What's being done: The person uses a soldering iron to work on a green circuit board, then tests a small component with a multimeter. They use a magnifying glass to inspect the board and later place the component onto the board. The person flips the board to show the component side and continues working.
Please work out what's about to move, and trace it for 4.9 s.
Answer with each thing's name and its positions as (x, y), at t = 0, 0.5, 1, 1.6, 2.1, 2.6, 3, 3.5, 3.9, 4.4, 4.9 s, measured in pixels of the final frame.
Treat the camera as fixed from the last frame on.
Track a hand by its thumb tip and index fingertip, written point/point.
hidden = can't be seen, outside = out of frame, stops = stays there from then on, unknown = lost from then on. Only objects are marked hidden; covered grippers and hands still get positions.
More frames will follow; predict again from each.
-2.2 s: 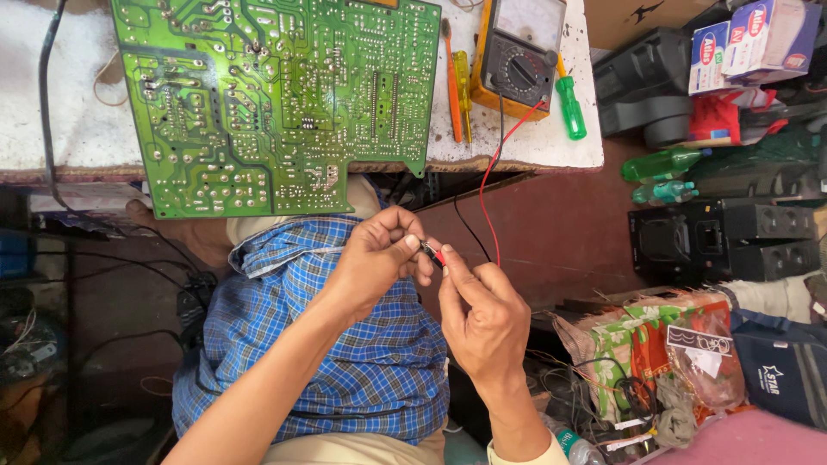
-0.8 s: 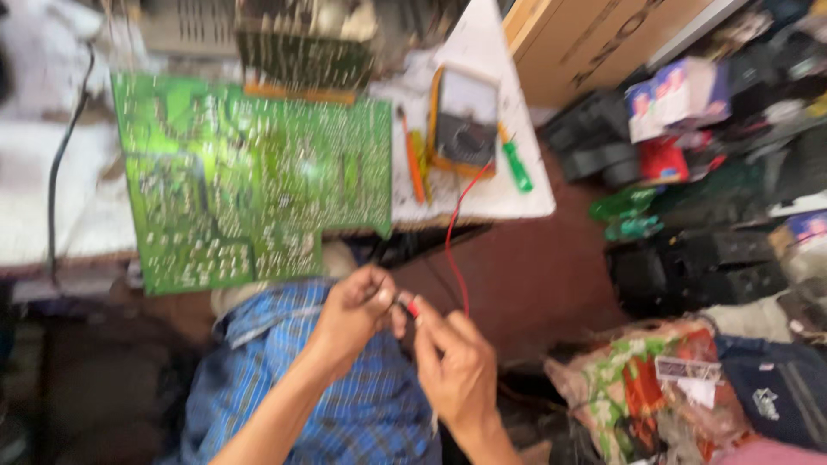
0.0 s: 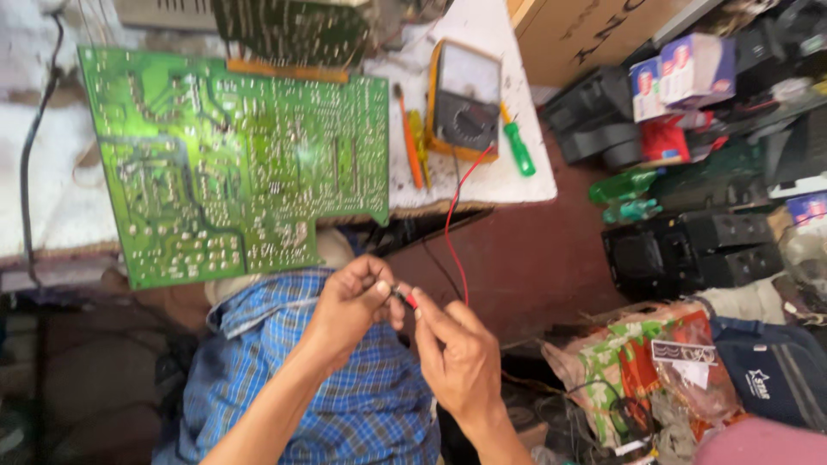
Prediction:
yellow soldering iron: hidden hidden outside outside outside outside outside outside outside (386, 338) (368, 337)
small black electronic component: (392, 287) (390, 287) (394, 291) (263, 343) (230, 364) (156, 354) outside outside stops
left hand: (389, 280)/(392, 280) (389, 282)/(391, 282) (385, 284)/(387, 283) (261, 349)/(269, 346) (222, 361)/(216, 341) (150, 358)/(155, 332) outside outside outside (245, 302)/(251, 292) (252, 264)/(263, 261)
right hand: (424, 316)/(417, 290) (418, 315)/(415, 289) (407, 309)/(407, 286) (315, 347)/(309, 323) (237, 368)/(229, 358) (166, 363)/(154, 339) (136, 372)/(126, 356) (179, 361)/(167, 346) (59, 429)/(14, 387) (384, 322)/(375, 307) (365, 319)/(357, 307)

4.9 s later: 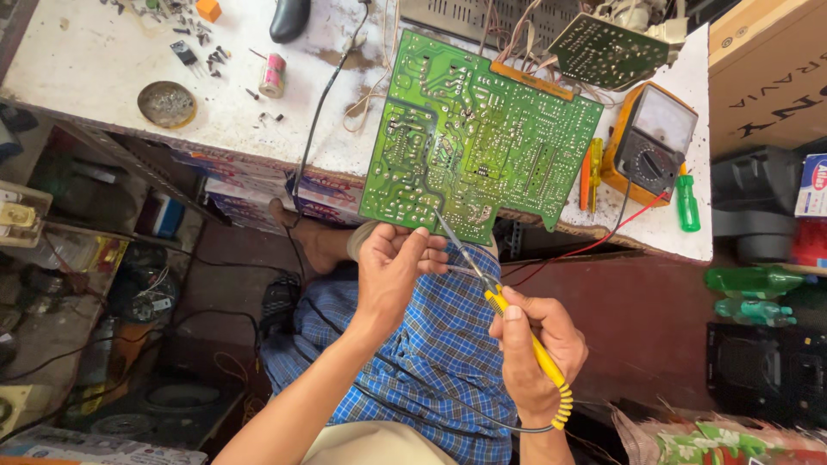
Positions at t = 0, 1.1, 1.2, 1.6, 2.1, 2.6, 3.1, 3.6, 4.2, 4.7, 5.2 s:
yellow soldering iron: (514, 320) (512, 323) (517, 324) (510, 324) (512, 324) (504, 326) (500, 328) (510, 322) (510, 333) (485, 371) (476, 377)
left hand: (421, 228)/(427, 229) (423, 221)/(427, 224) (422, 220)/(427, 225) (419, 221)/(425, 224) (416, 224)/(424, 228) (416, 224)/(423, 231) (415, 225)/(422, 232) (414, 226)/(423, 232) (416, 229)/(423, 233) (366, 246)/(386, 257) (381, 264)/(377, 275)
right hand: (514, 305)/(507, 293) (511, 306)/(511, 299) (517, 309)/(516, 302) (510, 308)/(509, 302) (519, 308)/(509, 309) (505, 313)/(502, 311) (498, 313)/(499, 308) (513, 306)/(508, 311) (517, 324)/(515, 323) (489, 357)/(489, 353) (478, 363)/(478, 352)

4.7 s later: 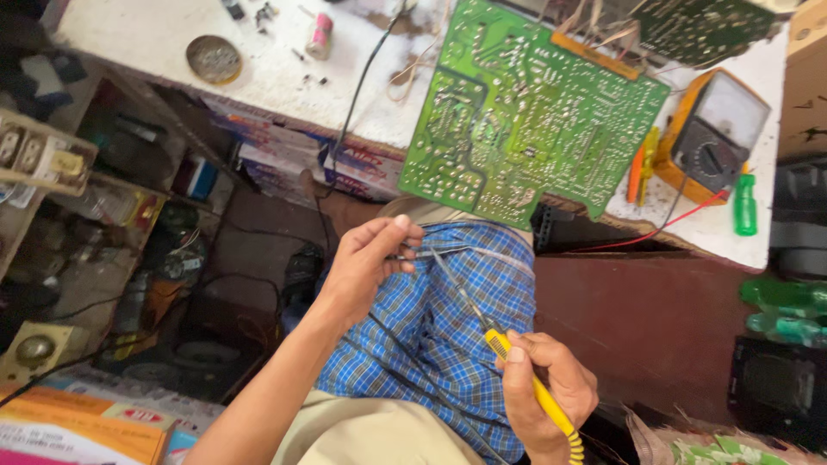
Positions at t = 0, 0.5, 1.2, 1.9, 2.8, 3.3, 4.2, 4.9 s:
yellow soldering iron: (512, 358) (502, 363) (502, 363) (609, 291) (591, 301) (376, 289) (366, 301) (479, 295)
left hand: (399, 221)/(417, 234) (412, 241)/(406, 251) (355, 234)/(359, 242) (200, 261)/(198, 253) (265, 257)/(280, 249) (370, 304)/(378, 289) (378, 322)/(375, 300) (347, 256)/(367, 255)
right hand: (516, 345)/(516, 341) (504, 350)/(505, 338) (508, 354)/(507, 341) (628, 307)/(619, 293) (611, 309)/(600, 307) (355, 294)/(375, 262) (347, 302)/(369, 280) (473, 299)/(498, 267)

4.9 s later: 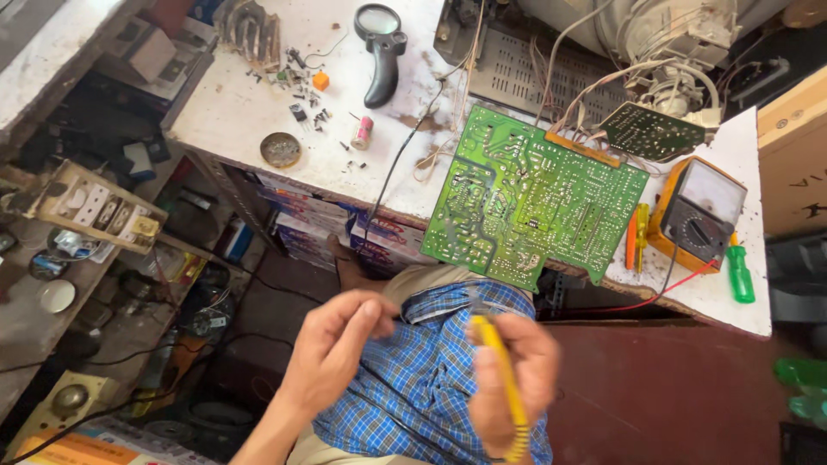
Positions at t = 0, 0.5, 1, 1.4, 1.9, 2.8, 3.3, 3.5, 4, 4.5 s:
yellow soldering iron: (492, 349) (350, 278) (215, 90) (204, 108) stops
black magnifying glass: (384, 49) (384, 49) (384, 49) (384, 49) (384, 49) (384, 49) (381, 37) (388, 48) (499, 358) (538, 402)
small black electronic component: (362, 164) (362, 164) (362, 164) (362, 165) (395, 219) (452, 312) (491, 340) (508, 345) hidden hidden
left hand: (375, 309)/(392, 310) (361, 273)/(366, 275) (222, 108)/(211, 92) (362, 172)/(359, 164) (372, 188)/(372, 186) (451, 308)/(452, 304) (396, 68)/(381, 50) (411, 46)/(399, 54) (506, 417)/(502, 406) (529, 462)/(538, 440)
right hand: (487, 353)/(509, 323) (348, 304)/(384, 248) (397, 317)/(400, 306) (396, 318)/(398, 308) (420, 310)/(422, 300) (460, 321)/(457, 319) (495, 346)/(494, 342) (512, 354)/(507, 354) (526, 335)/(519, 334) (542, 347)/(534, 359)

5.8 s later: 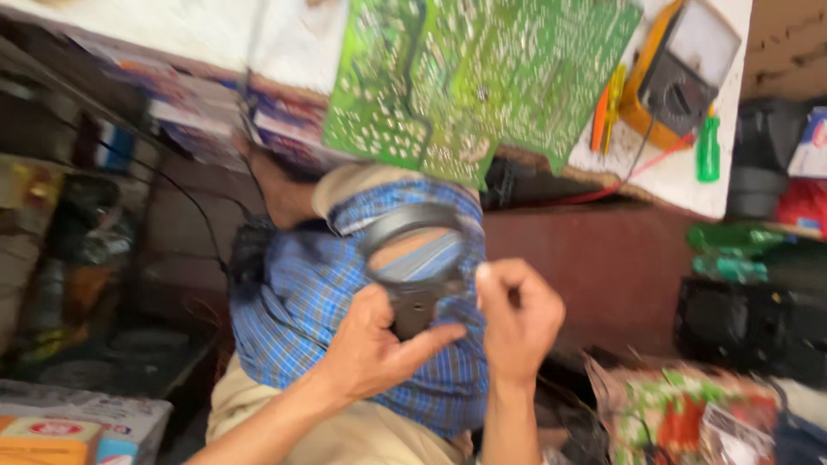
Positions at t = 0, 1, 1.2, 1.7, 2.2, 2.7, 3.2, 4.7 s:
black magnifying glass: (413, 274) (318, 238) (315, 240) (305, 238) (300, 245) (293, 237) (301, 245) (410, 143)
small black electronic component: (482, 265) (413, 282) (411, 282) (407, 281) (404, 281) (403, 279) (402, 279) hidden
left hand: (455, 336)/(439, 315) (407, 264)/(383, 261) (406, 258)/(387, 262) (400, 264)/(375, 256) (399, 257)/(378, 260) (392, 267)/(367, 256) (395, 264)/(371, 258) (413, 217)/(418, 181)
right hand: (486, 271)/(483, 279) (407, 287)/(412, 301) (406, 288)/(410, 301) (405, 288)/(407, 299) (401, 289)/(404, 302) (402, 286)/(403, 295) (400, 288)/(405, 298) (453, 153)/(452, 151)

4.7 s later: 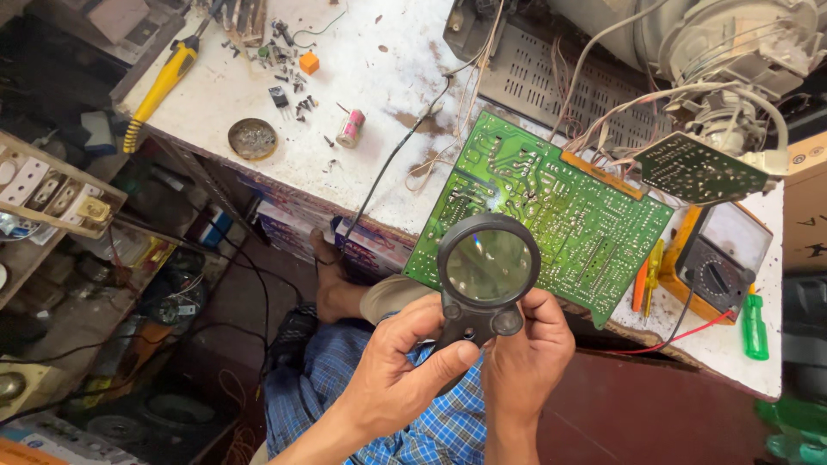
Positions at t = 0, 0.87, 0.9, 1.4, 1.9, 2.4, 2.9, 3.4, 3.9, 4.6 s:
black magnifying glass: (481, 297) (473, 289) (473, 289) (494, 336) (533, 405) (535, 420) (535, 421) (524, 408) (371, 41) (449, 84)
left hand: (472, 352)/(478, 320) (465, 343)/(474, 312) (465, 344)/(473, 310) (483, 398)/(488, 359) outside/(515, 429) outside/(520, 439) outside/(519, 444) outside/(508, 436) (397, 28)/(380, 66) (496, 411)/(509, 402)
right hand: (507, 296)/(506, 293) (507, 293)/(503, 292) (507, 293)/(503, 292) (512, 300)/(504, 293) (512, 343)/(508, 335) (503, 356)/(500, 351) (498, 361)/(498, 357) (515, 350)/(517, 348) (537, 405)/(530, 404) (512, 413)/(503, 416)

